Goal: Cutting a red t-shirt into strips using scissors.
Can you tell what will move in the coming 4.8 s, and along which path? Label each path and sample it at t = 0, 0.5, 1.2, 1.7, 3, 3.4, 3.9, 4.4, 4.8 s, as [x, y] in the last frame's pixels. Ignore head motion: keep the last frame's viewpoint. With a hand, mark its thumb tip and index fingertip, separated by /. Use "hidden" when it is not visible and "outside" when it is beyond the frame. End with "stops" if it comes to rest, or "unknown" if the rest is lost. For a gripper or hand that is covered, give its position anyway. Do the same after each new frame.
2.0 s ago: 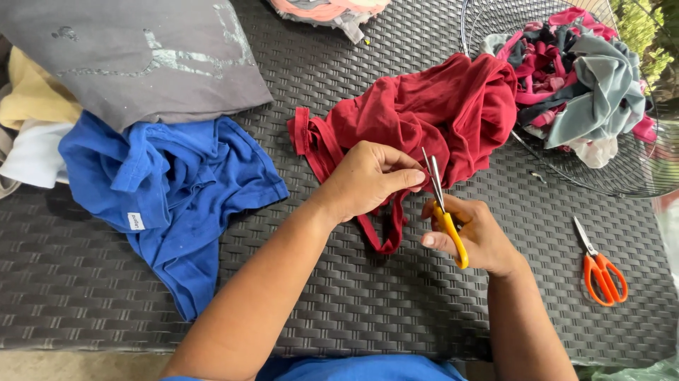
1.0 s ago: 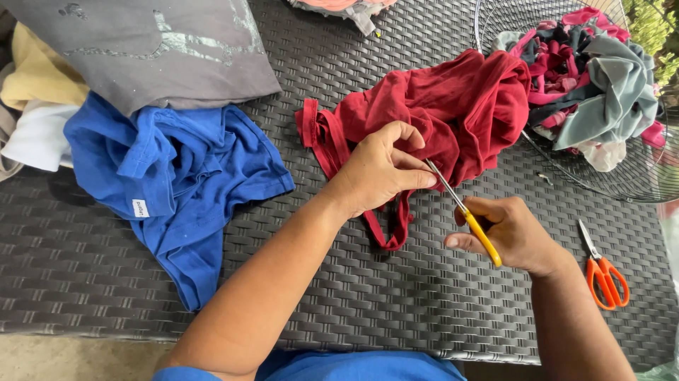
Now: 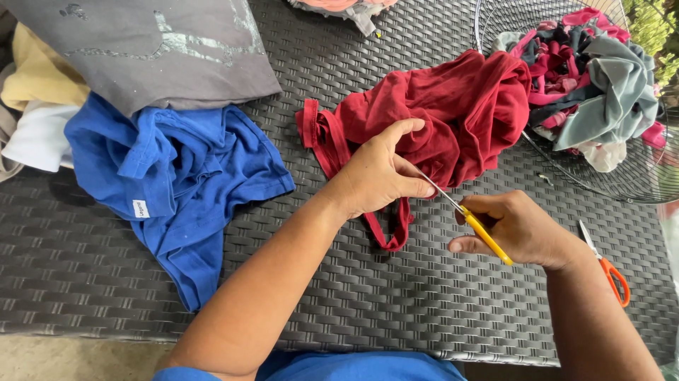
yellow-handled scissors: [467, 215] [471, 216] [462, 161] [475, 164] [505, 170] [516, 169] [516, 170] [509, 180] [501, 182]
left hand: [427, 193]/[424, 126] [422, 196]/[422, 128] [333, 95]/[344, 76] [396, 177]/[395, 168] [433, 177]/[434, 164] [442, 177]/[448, 175] [440, 181]/[441, 182] [444, 189]/[438, 178] [438, 184]/[442, 168]
right hand: [453, 254]/[472, 233] [461, 255]/[485, 238] [432, 178]/[448, 166] [433, 173]/[453, 161] [447, 179]/[470, 165] [460, 169]/[483, 160] [462, 170]/[481, 161] [455, 173]/[474, 167] [448, 178]/[467, 156]

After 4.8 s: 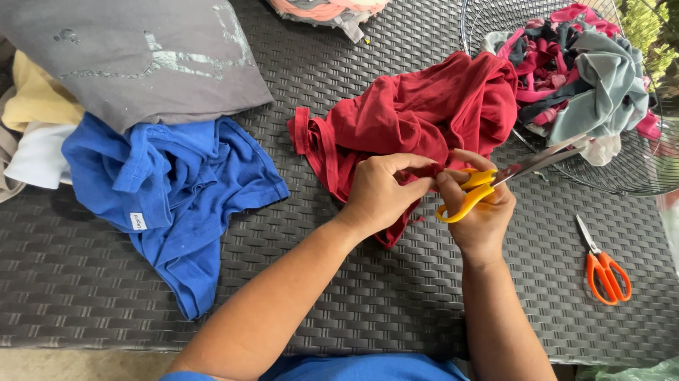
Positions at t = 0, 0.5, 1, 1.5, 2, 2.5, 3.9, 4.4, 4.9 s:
yellow-handled scissors: [492, 180] [492, 178] [490, 174] [489, 174] [494, 176] [497, 175] [428, 187] [426, 186] [422, 189]
left hand: [430, 184]/[433, 168] [438, 194]/[438, 169] [422, 183]/[426, 160] [428, 196]/[431, 169] [436, 193]/[437, 185] [433, 190]/[440, 183] [431, 156]/[429, 145] [428, 154]/[429, 149] [424, 150]/[427, 148]
right hand: [440, 178]/[458, 155] [432, 181]/[454, 161] [433, 181]/[455, 157] [427, 183]/[451, 166] [437, 181]/[460, 157] [445, 172]/[463, 159] [394, 206]/[406, 181] [393, 207]/[405, 189] [386, 205]/[409, 205]

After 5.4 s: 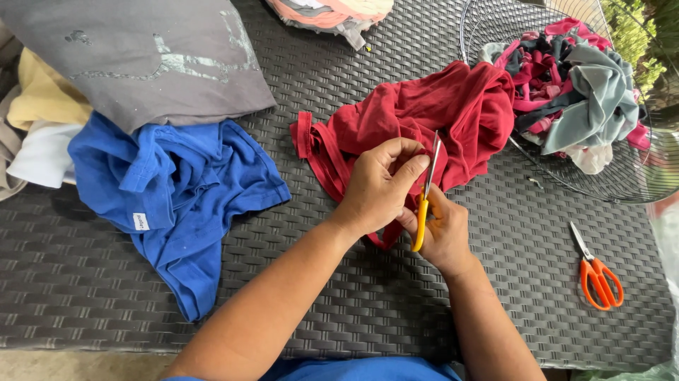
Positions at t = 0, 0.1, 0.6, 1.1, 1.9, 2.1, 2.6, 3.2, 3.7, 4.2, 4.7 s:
yellow-handled scissors: [425, 195] [423, 195] [423, 199] [423, 195] [438, 210] [438, 212] [444, 212] [450, 212] [448, 214] [448, 214] [463, 186]
left hand: [429, 159]/[432, 158] [424, 157]/[430, 157] [412, 170]/[420, 166] [412, 166]/[420, 161] [409, 183]/[414, 179] [421, 179]/[428, 176] [421, 186]/[425, 181] [424, 182]/[425, 175] [423, 188]/[424, 180] [421, 199]/[421, 192] [419, 161]/[421, 157]
right hand: [391, 212]/[416, 211] [391, 212]/[414, 209] [391, 219]/[411, 205] [391, 212]/[414, 205] [414, 234]/[428, 220] [416, 241]/[426, 230] [424, 246]/[431, 229] [431, 244]/[441, 230] [428, 245]/[438, 228] [429, 247]/[449, 224] [422, 210]/[427, 184]

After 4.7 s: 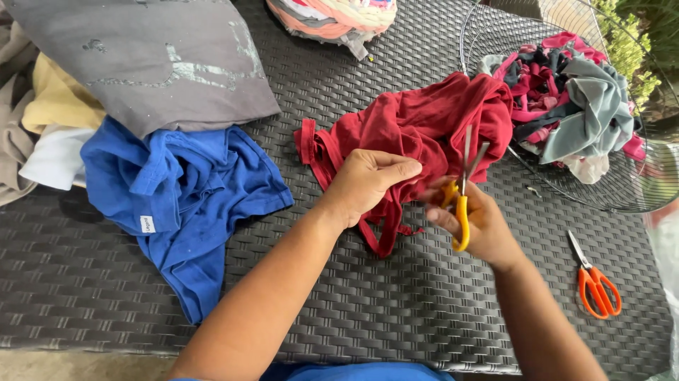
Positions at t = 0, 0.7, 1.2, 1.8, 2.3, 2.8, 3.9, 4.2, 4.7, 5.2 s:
yellow-handled scissors: [462, 193] [465, 186] [448, 201] [495, 188] [502, 189] [500, 196] [505, 192] stops
left hand: [419, 168]/[421, 164] [425, 191]/[429, 182] [394, 207]/[394, 207] [423, 194]/[430, 184] [434, 188]/[435, 180] [434, 188]/[434, 182] [442, 211]/[438, 182] [428, 198]/[439, 194] [418, 199]/[432, 203] [443, 188]/[445, 193]
right hand: [421, 216]/[427, 190] [425, 204]/[435, 181] [412, 227]/[425, 207] [443, 193]/[458, 181] [442, 190]/[466, 185] [435, 197]/[463, 191] [449, 190]/[474, 181] [449, 188]/[476, 183] [438, 188]/[467, 188] [452, 186]/[476, 185]

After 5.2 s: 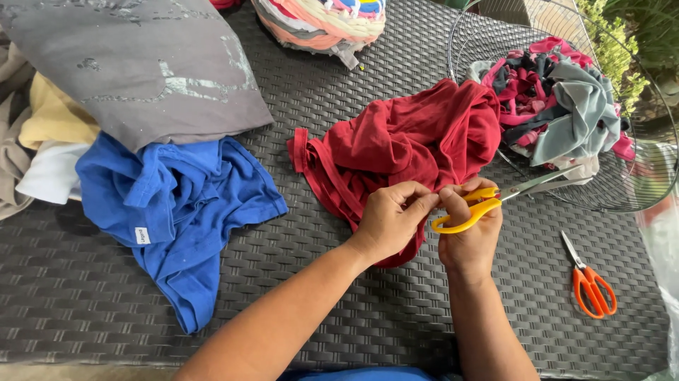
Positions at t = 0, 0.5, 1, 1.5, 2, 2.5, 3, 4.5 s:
yellow-handled scissors: [499, 197] [489, 186] [435, 210] [434, 206] [430, 206] stops
left hand: [435, 192]/[439, 197] [436, 204]/[438, 197] [425, 181]/[426, 176] [420, 181]/[425, 174] [418, 179]/[423, 172] [411, 178]/[416, 177] [414, 184]/[420, 177] [420, 186]/[418, 188]
right hand: [445, 190]/[469, 188] [441, 187]/[461, 176] [409, 229]/[440, 203] [408, 227]/[437, 192] [402, 228]/[435, 182] [403, 229]/[430, 188] [400, 231]/[432, 185] [398, 234]/[430, 183]

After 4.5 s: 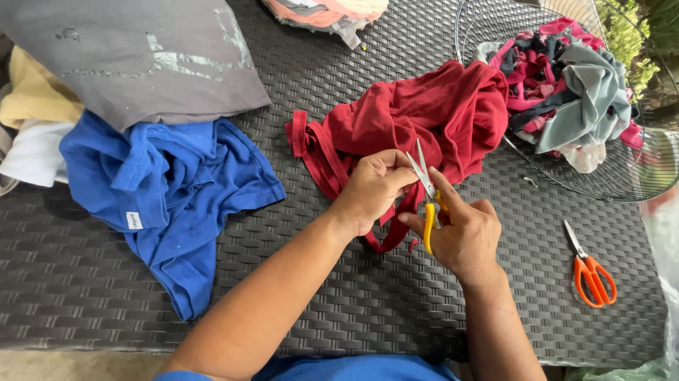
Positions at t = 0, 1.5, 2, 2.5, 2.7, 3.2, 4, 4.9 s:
yellow-handled scissors: [431, 197] [474, 166] [483, 169] [451, 184] [436, 189] [461, 178] [478, 185] [479, 173]
left hand: [423, 173]/[421, 175] [422, 182]/[424, 164] [419, 178]/[425, 171] [404, 146]/[404, 147] [395, 137]/[393, 138] [407, 165]/[401, 161] [412, 179]/[418, 172] [422, 188]/[422, 180]
right hand: [399, 222]/[433, 170] [439, 184]/[442, 148] [430, 178]/[454, 150] [408, 197]/[420, 180] [391, 208]/[404, 193] [416, 197]/[437, 174] [415, 207]/[446, 151] [430, 186]/[464, 136]

